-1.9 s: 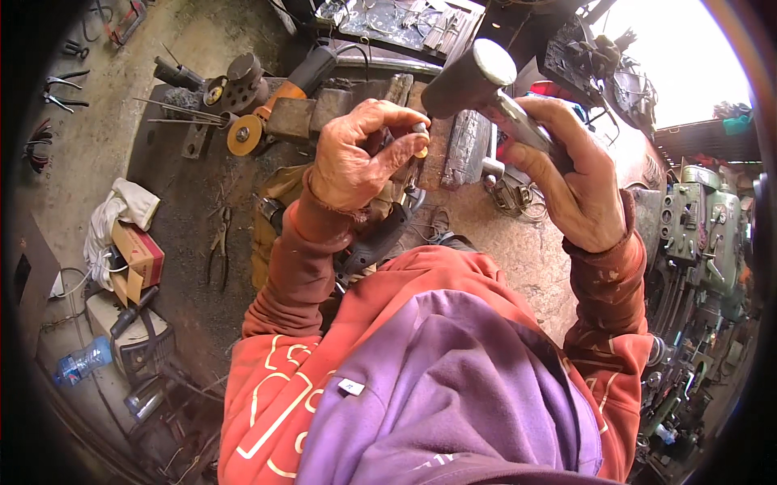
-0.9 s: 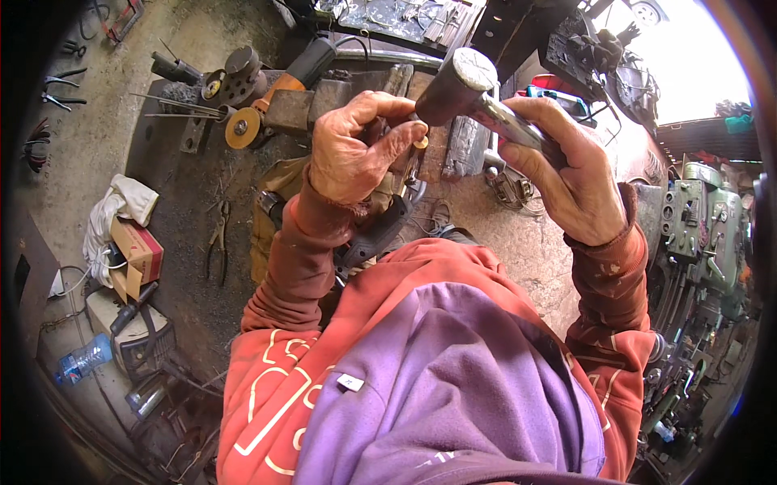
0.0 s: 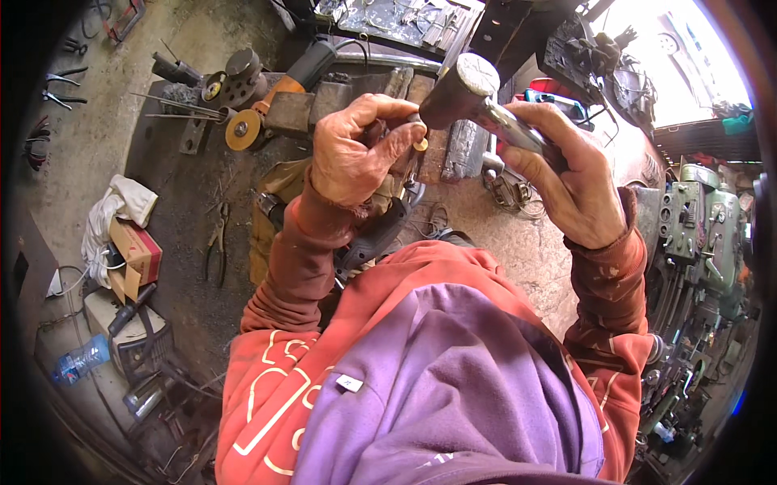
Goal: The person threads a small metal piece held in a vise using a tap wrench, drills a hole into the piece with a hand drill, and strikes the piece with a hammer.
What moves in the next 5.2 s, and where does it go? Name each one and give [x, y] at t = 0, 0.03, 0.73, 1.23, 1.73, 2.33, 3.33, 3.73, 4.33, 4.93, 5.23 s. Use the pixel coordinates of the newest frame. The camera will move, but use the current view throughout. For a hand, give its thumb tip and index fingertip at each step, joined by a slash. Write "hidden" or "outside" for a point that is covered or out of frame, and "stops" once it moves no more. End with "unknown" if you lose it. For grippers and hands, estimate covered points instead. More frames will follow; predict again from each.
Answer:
steel hammer with cylindrical head: [481, 107] [480, 107] [470, 140] [515, 95] [500, 103] [479, 104] [455, 61] [454, 86] [516, 35] [533, 91] [534, 93]
small steel punch: [413, 121] [412, 122] [410, 120] [409, 118] [415, 121] [412, 135] [407, 95] [396, 103] [386, 104] [400, 120] [399, 119]
left hand: [420, 130]/[416, 109] [420, 130]/[416, 109] [403, 138]/[425, 135] [413, 131]/[413, 119] [420, 134]/[416, 124] [422, 145]/[418, 131] [416, 95]/[403, 89] [404, 101]/[394, 92] [403, 112]/[396, 105] [413, 135]/[405, 120] [412, 134]/[402, 120]
right hand: [515, 152]/[510, 117] [515, 151]/[511, 117] [444, 193]/[458, 173] [512, 150]/[513, 133] [505, 160]/[508, 142] [504, 156]/[502, 129] [458, 77]/[471, 75] [451, 107]/[446, 101] [517, 59]/[521, 60] [541, 127]/[535, 115] [542, 131]/[535, 117]

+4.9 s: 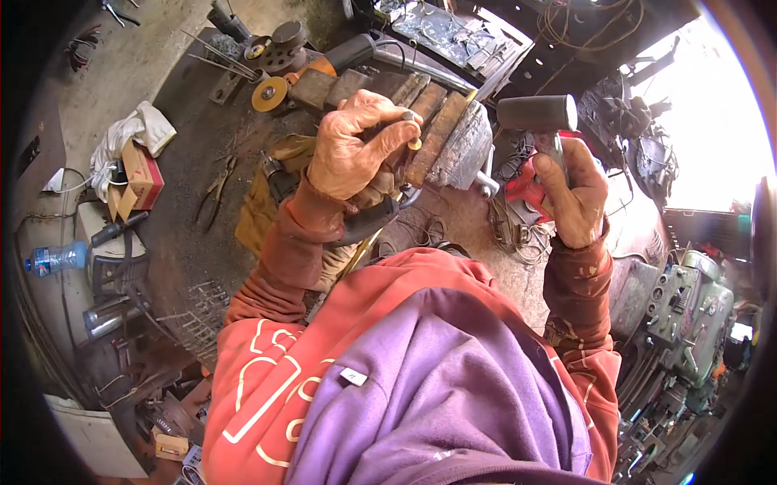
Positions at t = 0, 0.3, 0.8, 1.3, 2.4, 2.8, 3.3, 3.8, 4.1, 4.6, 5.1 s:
steel hammer with cylindrical head: [541, 124] [542, 126] [514, 111] [459, 91] [475, 100] [469, 98] [455, 108] [521, 54] [463, 108] [478, 108] [325, 161]
left hand: [414, 135]/[412, 120] [414, 134]/[410, 120] [413, 133]/[414, 120] [423, 144]/[416, 126] [418, 133]/[414, 122] [418, 135]/[414, 123] [425, 142]/[415, 126] [423, 142]/[415, 127] [421, 137]/[418, 123] [418, 142]/[412, 130] [309, 244]/[299, 240]
right hand: [541, 159]/[539, 148] [540, 163]/[539, 150] [527, 155]/[526, 134] [485, 125]/[477, 84] [494, 141]/[497, 100] [491, 139]/[487, 98] [483, 142]/[476, 96] [549, 116]/[549, 62] [501, 137]/[495, 97] [499, 157]/[493, 119] [346, 193]/[336, 168]

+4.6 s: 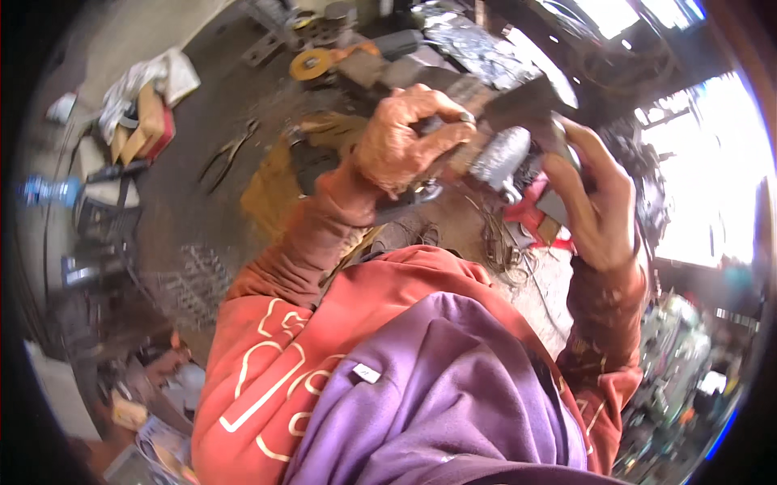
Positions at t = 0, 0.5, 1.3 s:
steel hammer with cylindrical head: [537, 115] [360, 137] [336, 128]
left hand: [470, 134]/[465, 122] [318, 220]/[308, 215] [174, 164]/[133, 154]
right hand: [549, 162]/[546, 129] [376, 172]/[368, 146] [370, 141]/[349, 119]

